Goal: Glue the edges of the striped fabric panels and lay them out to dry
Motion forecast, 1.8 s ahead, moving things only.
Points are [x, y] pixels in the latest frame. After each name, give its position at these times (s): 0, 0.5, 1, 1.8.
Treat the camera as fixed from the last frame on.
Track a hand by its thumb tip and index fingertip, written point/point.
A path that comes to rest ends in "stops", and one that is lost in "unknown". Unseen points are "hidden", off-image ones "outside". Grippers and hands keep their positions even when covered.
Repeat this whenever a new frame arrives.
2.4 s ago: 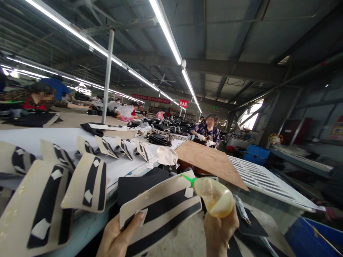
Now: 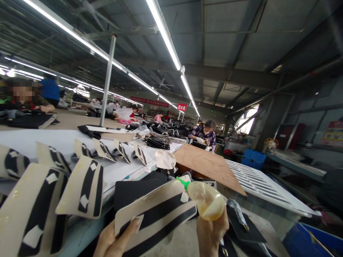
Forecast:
glue bottle with green nozzle: [205, 199] [214, 193] [214, 193] [231, 197]
beige panel with black stripes: [157, 213] [155, 213] [153, 212] [124, 169]
right hand: [204, 198]/[208, 198] [207, 194]/[217, 193] [207, 193]/[214, 194] [221, 191]/[237, 190]

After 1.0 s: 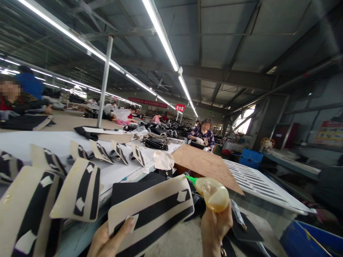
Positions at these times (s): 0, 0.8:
glue bottle with green nozzle: [212, 193] [229, 196]
beige panel with black stripes: [152, 213] [122, 171]
left hand: [131, 217]/[132, 209] [113, 175]/[112, 172]
right hand: [205, 193]/[213, 194] [219, 191]/[235, 190]

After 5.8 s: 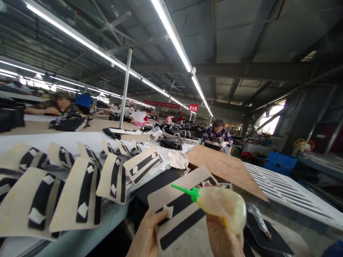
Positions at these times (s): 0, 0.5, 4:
glue bottle with green nozzle: [220, 206] [204, 216] hidden
beige panel with black stripes: [183, 211] [190, 215] [180, 212]
left hand: [171, 208]/[166, 197] [179, 207]/[177, 201] [164, 211]/[160, 210]
right hand: [216, 210]/[217, 190] [200, 218]/[205, 206] unknown

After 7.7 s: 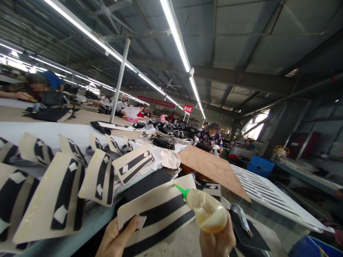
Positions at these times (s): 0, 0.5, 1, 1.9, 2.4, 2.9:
glue bottle with green nozzle: [206, 209] [224, 203] [209, 206] [213, 193] [235, 208] [192, 192]
beige panel with black stripes: [158, 213] hidden hidden [162, 213] [179, 239] [177, 238]
right hand: [206, 208]/[212, 205] [220, 202]/[226, 208] [209, 207]/[213, 205] [207, 194]/[214, 192] [236, 206]/[232, 201] [192, 192]/[190, 192]

